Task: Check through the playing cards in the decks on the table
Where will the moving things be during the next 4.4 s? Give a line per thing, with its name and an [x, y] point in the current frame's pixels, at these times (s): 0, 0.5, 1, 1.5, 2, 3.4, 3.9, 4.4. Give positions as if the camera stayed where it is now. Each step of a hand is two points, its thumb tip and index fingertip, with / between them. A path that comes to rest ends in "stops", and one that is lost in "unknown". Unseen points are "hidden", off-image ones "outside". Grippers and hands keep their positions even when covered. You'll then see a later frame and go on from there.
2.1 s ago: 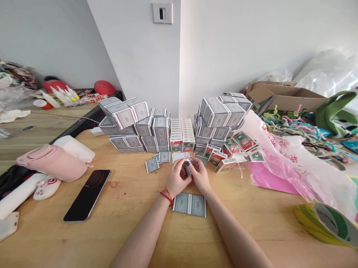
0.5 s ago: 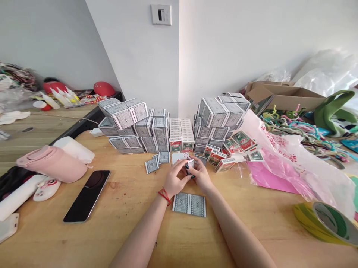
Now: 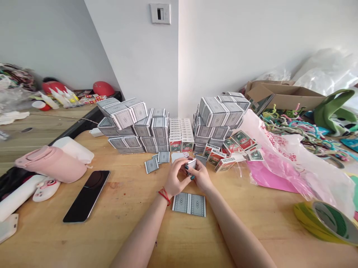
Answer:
left hand: [191, 177]/[190, 162] [184, 166]/[183, 158] [184, 171]/[184, 160] [185, 169]/[185, 160] [189, 177]/[188, 161] [183, 172]/[185, 158] stops
right hand: [188, 167]/[190, 158] [185, 173]/[191, 156] [183, 175]/[190, 157] [191, 165]/[191, 157] [191, 167]/[192, 155] [191, 164]/[187, 160] [189, 166]/[186, 163] [190, 165]/[189, 166]

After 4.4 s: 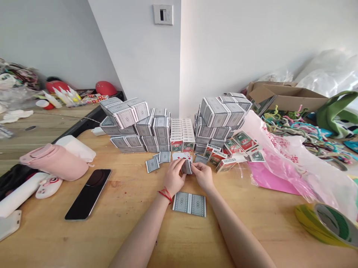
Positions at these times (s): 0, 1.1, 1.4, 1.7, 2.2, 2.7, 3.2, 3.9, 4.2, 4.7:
folded playing-card square: [187, 167] [186, 165] [185, 164] [184, 165] [187, 168] [184, 170] [185, 172] [183, 173] [184, 164] [177, 161]
left hand: [183, 173]/[186, 159] [185, 172]/[186, 160] [183, 170]/[184, 157] [182, 170]/[184, 158] [188, 176]/[192, 162] [185, 167]/[183, 165] [185, 167]/[183, 177] [179, 164]/[177, 175] [181, 164]/[179, 171] [175, 161]/[175, 172]
right hand: [190, 165]/[190, 166] [189, 166]/[190, 172] [191, 165]/[187, 169] [186, 169]/[185, 167] [190, 168]/[191, 170] [189, 165]/[188, 173] [190, 165]/[191, 177] [185, 167]/[188, 175] [190, 164]/[189, 168] [189, 164]/[188, 168]

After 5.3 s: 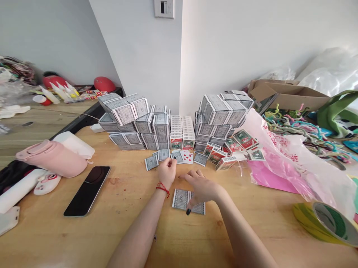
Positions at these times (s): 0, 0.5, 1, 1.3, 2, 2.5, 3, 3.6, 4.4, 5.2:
joined blue-backed card panel: [189, 201] [187, 195] [185, 186] [185, 174] [184, 179] stops
left hand: [175, 161]/[173, 169] [175, 162]/[174, 170] [174, 161]/[173, 169] [180, 163]/[180, 165] [179, 164]/[178, 170] [179, 164]/[179, 171] [178, 161]/[175, 156] [179, 161]/[178, 156] [177, 160]/[176, 164] [180, 163]/[177, 160]
right hand: [189, 210]/[178, 178] [193, 200]/[188, 185] [187, 180]/[187, 179] [188, 168]/[188, 169] [189, 163]/[188, 152] [185, 163]/[184, 156] [191, 162]/[193, 152] [191, 163]/[195, 152] [197, 156]/[197, 158] [191, 161]/[189, 161]

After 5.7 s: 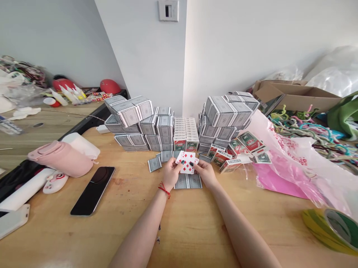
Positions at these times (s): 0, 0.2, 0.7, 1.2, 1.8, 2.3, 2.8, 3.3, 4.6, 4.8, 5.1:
left hand: [184, 164]/[181, 165] [188, 166]/[186, 168] [184, 163]/[183, 155] [183, 162]/[182, 160] [184, 163]/[183, 157] [183, 164]/[183, 159] [183, 164]/[183, 159] [183, 164]/[182, 158] [184, 165]/[186, 164] [186, 167]/[187, 166] [190, 169]/[190, 164]
right hand: [193, 165]/[192, 165] [196, 161]/[195, 163] [196, 162]/[196, 164] [195, 162]/[193, 158] [195, 163]/[196, 159] [195, 163]/[197, 159] [195, 164]/[196, 157] [194, 164]/[192, 161] [193, 165]/[194, 162] stops

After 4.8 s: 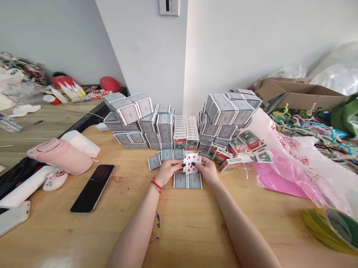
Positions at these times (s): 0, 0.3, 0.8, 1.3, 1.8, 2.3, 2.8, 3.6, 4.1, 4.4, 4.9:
left hand: [185, 166]/[187, 164] [190, 168]/[190, 162] [190, 164]/[188, 164] [190, 164]/[187, 165] [187, 163]/[186, 163] [183, 161]/[182, 167] [184, 160]/[180, 169] [185, 161]/[181, 169] [185, 160]/[182, 170] stops
right hand: [194, 164]/[194, 160] [193, 164]/[194, 162] [193, 164]/[195, 164] [193, 165]/[195, 164] [192, 165]/[193, 163] [188, 168]/[191, 167] [188, 168]/[191, 167] [190, 165]/[192, 166] [190, 164]/[193, 165] stops

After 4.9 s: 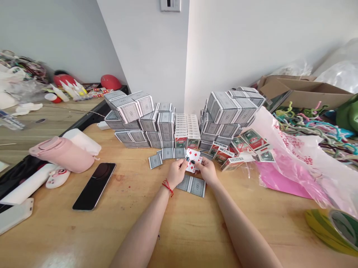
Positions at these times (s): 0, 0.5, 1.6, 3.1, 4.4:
left hand: [188, 161]/[184, 170] [188, 161]/[184, 169] [187, 160]/[185, 170] [188, 161]/[189, 165] [188, 162]/[190, 163]

